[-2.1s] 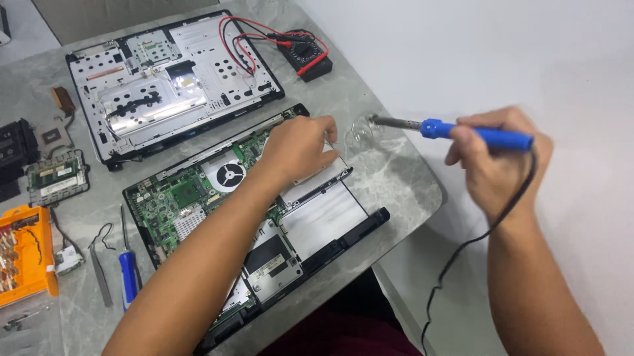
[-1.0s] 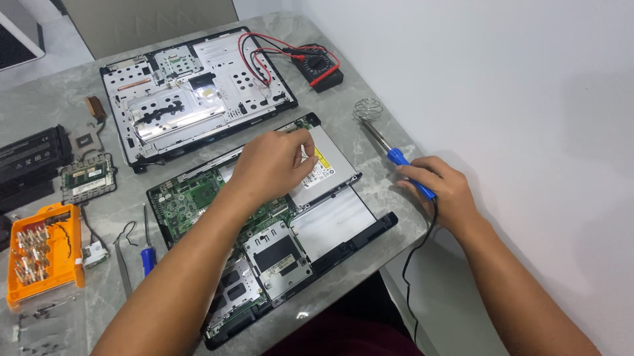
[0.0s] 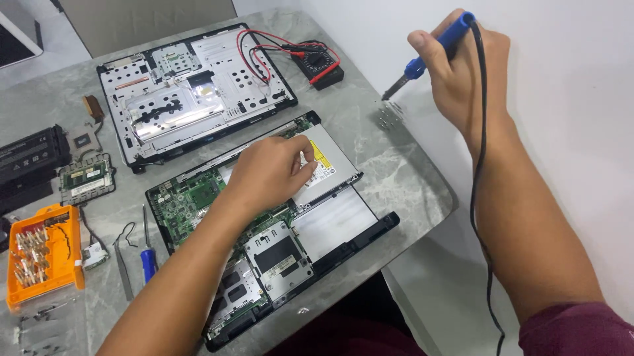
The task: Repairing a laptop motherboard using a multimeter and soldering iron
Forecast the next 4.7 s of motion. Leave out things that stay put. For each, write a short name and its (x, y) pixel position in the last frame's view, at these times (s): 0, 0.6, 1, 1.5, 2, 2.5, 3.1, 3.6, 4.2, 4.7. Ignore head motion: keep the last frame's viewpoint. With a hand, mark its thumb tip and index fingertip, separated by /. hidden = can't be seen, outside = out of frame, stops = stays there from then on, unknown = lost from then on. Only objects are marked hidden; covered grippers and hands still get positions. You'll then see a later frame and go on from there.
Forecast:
blue soldering iron: (424, 61) (431, 91) (423, 105) (423, 73) (435, 104) (423, 117) (390, 99) (393, 112) (411, 129) (401, 141)
left hand: (307, 166)/(308, 165) (302, 169)/(304, 168) (299, 169)/(302, 168) (298, 170)/(299, 168) (299, 170)/(297, 168) (297, 173)/(297, 168) (290, 174)/(291, 168) stops
right hand: (418, 31)/(434, 55) (426, 59)/(443, 82) (419, 77)/(434, 92) (418, 50)/(432, 66) (431, 82)/(447, 94) (416, 103)/(428, 106) (365, 94)/(387, 94) (368, 115)/(388, 111) (402, 131)/(409, 125) (397, 146)/(397, 140)

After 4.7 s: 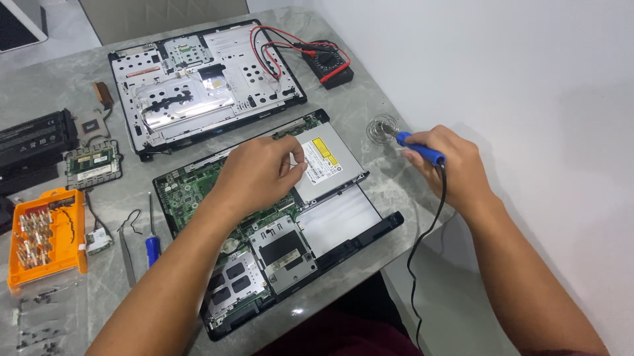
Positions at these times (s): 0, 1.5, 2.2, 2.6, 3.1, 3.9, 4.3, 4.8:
blue soldering iron: (408, 142) (397, 148) (386, 152) stops
yellow solder spool: hidden hidden (230, 194) (130, 284) outside outside outside outside
metal tweezers: (128, 259) (128, 259) (128, 259) (128, 259) (128, 259) (128, 259) (128, 269) (133, 231)
left hand: (296, 168)/(297, 163) (294, 170)/(294, 166) (258, 187)/(261, 182) (162, 257)/(161, 254) outside outside outside outside
right hand: (405, 147)/(405, 141) (422, 168)/(395, 155) (420, 177)/(388, 160) (427, 177)/(404, 150) (384, 178)/(372, 166) (150, 291)/(128, 295) (112, 262)/(99, 273) (110, 249)/(98, 250)

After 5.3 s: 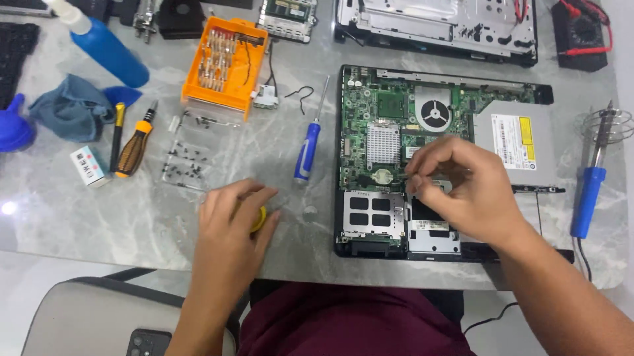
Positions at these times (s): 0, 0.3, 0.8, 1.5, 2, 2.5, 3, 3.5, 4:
yellow solder spool: (257, 218) (272, 192) (271, 182) (272, 184) (258, 191) (261, 195) (257, 197) (247, 204) (245, 209)
metal tweezers: (421, 178) (404, 176) (402, 177) (417, 179) (393, 182) (365, 185) (320, 195) hidden hidden
left hand: (277, 212)/(274, 190) (293, 193)/(285, 168) (288, 188)/(281, 165) (285, 188)/(281, 170) (273, 187)/(273, 174) (301, 218)/(295, 204) (299, 218)/(291, 213) (280, 204)/(279, 212) (279, 208)/(274, 213)
right hand: (412, 181)/(422, 179) (407, 179)/(418, 176) (401, 181)/(410, 177) (404, 182)/(416, 180) (353, 195)/(346, 198) (355, 187)/(357, 185) (327, 213)/(318, 205) (320, 234)/(310, 218) (305, 219)/(313, 218)

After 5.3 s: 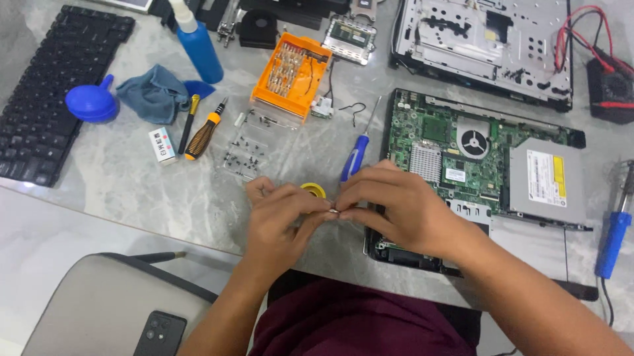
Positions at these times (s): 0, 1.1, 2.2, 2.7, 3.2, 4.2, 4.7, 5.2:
silver coin cell battery: (334, 211) (418, 193) (423, 190) (425, 188) (425, 190) (421, 194) stops
left hand: (335, 205)/(335, 203) (412, 197)/(408, 186) (419, 197)/(419, 183) (427, 193)/(422, 181) (426, 194)/(421, 185) (313, 70)/(320, 57) (359, 131)/(361, 114) (345, 120)/(349, 108)
right hand: (339, 211)/(334, 209) (425, 184)/(423, 183) (445, 164)/(451, 161) (472, 143)/(483, 141) (471, 143)/(482, 142) (464, 147)/(482, 128) (463, 133)/(487, 109) (478, 129)/(494, 113)

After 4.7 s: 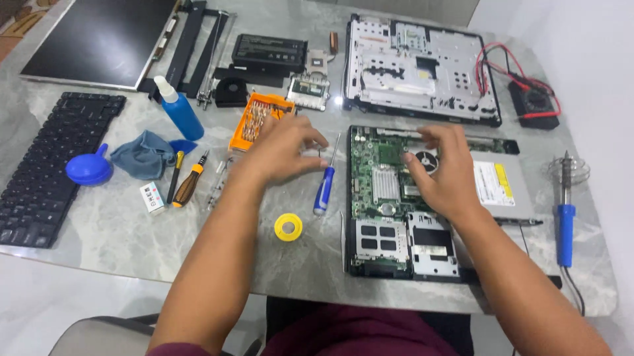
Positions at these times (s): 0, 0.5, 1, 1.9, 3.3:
yellow solder spool: (288, 227) (288, 227) (288, 227) (280, 225) (262, 201)
left hand: (323, 161)/(324, 148) (314, 155)/(316, 144) (299, 116)/(305, 111) (301, 108)/(288, 123) (182, 71)/(194, 95)
right hand: (409, 152)/(421, 130) (421, 147)/(429, 133) (414, 154)/(421, 141) (290, 237)/(276, 235) (230, 98)/(221, 61)

